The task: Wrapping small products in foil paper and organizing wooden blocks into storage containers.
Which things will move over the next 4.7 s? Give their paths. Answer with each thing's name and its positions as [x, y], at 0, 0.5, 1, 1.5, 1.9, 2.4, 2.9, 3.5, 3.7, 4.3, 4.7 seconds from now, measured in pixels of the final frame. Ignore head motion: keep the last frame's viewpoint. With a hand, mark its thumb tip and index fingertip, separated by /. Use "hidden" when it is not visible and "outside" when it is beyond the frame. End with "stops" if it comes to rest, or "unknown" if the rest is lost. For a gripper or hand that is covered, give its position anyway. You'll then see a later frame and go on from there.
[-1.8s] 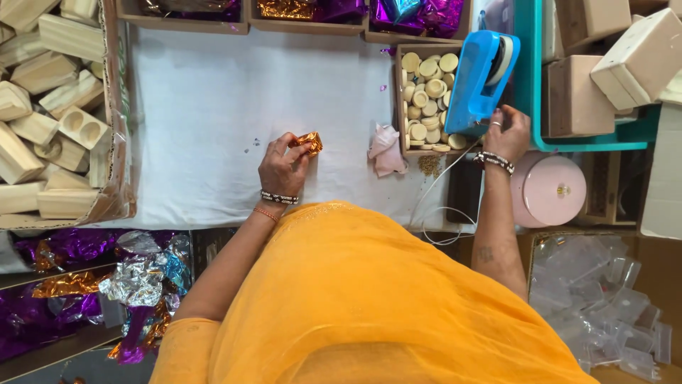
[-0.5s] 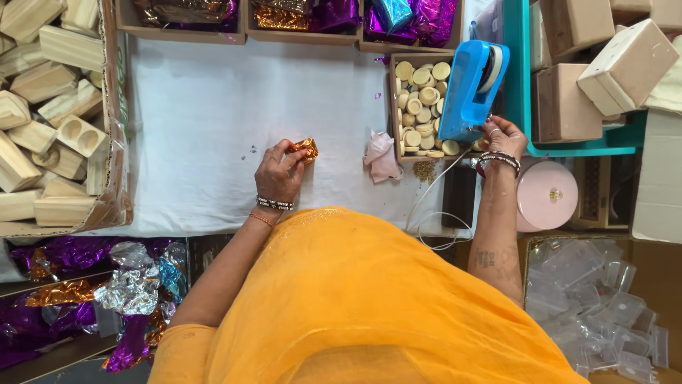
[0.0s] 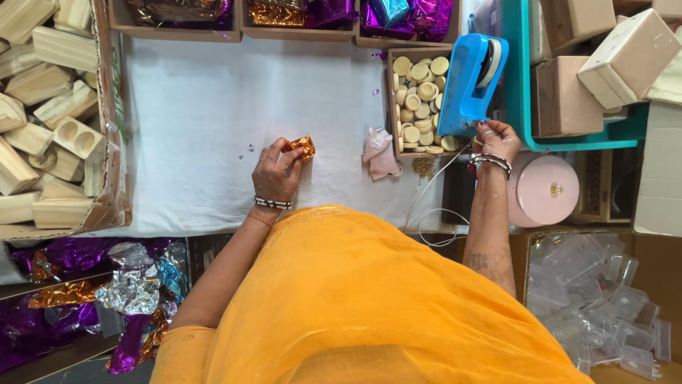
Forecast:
right hand: [481, 122]/[487, 123] [477, 128]/[484, 129] [476, 126]/[483, 129] [475, 128]/[477, 131] stops

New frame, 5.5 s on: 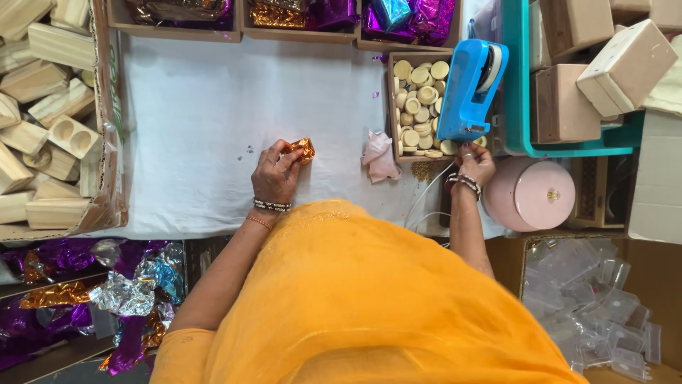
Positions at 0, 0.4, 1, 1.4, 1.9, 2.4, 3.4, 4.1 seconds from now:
left hand: [298, 162]/[300, 150] [301, 162]/[301, 152] [301, 160]/[297, 155] [303, 160]/[299, 152] [301, 161]/[298, 152] [305, 167]/[283, 136] [305, 161]/[287, 143] [293, 159]/[288, 141]
right hand: [465, 145]/[469, 145] [374, 143]/[376, 140] [312, 152]/[314, 150] [315, 154]/[316, 151] [311, 157]/[323, 158] [338, 163]/[341, 162] [438, 182]/[427, 187] [499, 352]/[470, 377]

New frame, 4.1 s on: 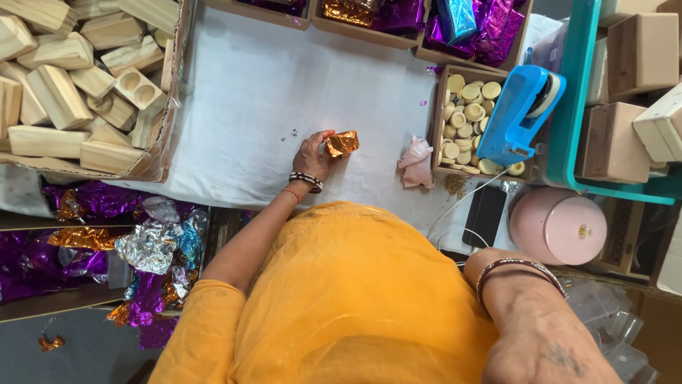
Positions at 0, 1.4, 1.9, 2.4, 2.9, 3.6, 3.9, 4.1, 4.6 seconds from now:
orange foil-wrapped block: [342, 144] [355, 158] [360, 155] stops
left hand: [334, 149]/[333, 131] [343, 137]/[352, 148] [355, 141]/[355, 141] [348, 167]/[349, 147] [354, 154]/[354, 147] stops
right hand: [585, 349]/[547, 368] [360, 170]/[359, 144] [360, 165]/[364, 140] [362, 163]/[367, 137] [360, 159]/[362, 139] [363, 157]/[363, 148] [372, 159]/[375, 148] stops

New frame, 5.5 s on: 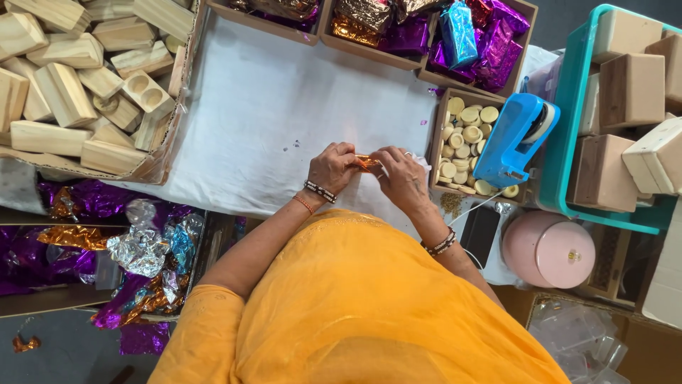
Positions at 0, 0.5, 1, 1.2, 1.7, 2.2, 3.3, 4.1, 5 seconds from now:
left hand: [361, 167]/[357, 163] [357, 167]/[354, 140] [351, 163]/[344, 155] [353, 169]/[349, 157] [354, 168]/[350, 154] [354, 167]/[350, 156] [356, 162]/[353, 159] [359, 154]/[353, 155] [358, 161]/[355, 160]

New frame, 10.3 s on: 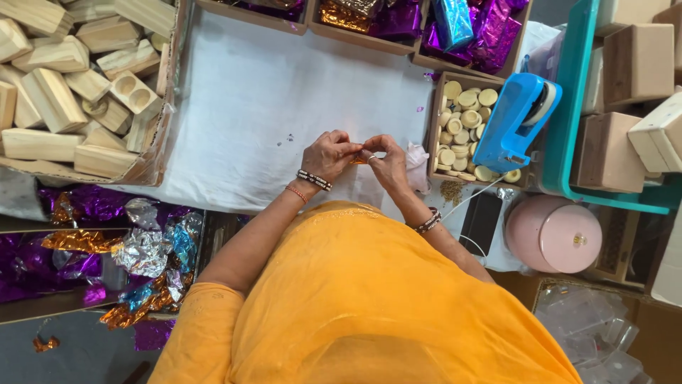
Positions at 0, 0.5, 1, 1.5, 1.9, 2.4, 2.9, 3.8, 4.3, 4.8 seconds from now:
left hand: [357, 154]/[359, 149] [355, 153]/[356, 148] [354, 153]/[354, 143] [353, 152]/[348, 142] [351, 152]/[345, 145] stops
right hand: [363, 153]/[369, 148] [365, 152]/[364, 147] [364, 154]/[366, 147] [384, 157]/[384, 149] [497, 159]/[497, 158] [521, 149]/[523, 153] [529, 148]/[526, 151] [513, 166]/[520, 164] [512, 164]/[516, 166] [513, 163]/[512, 167]

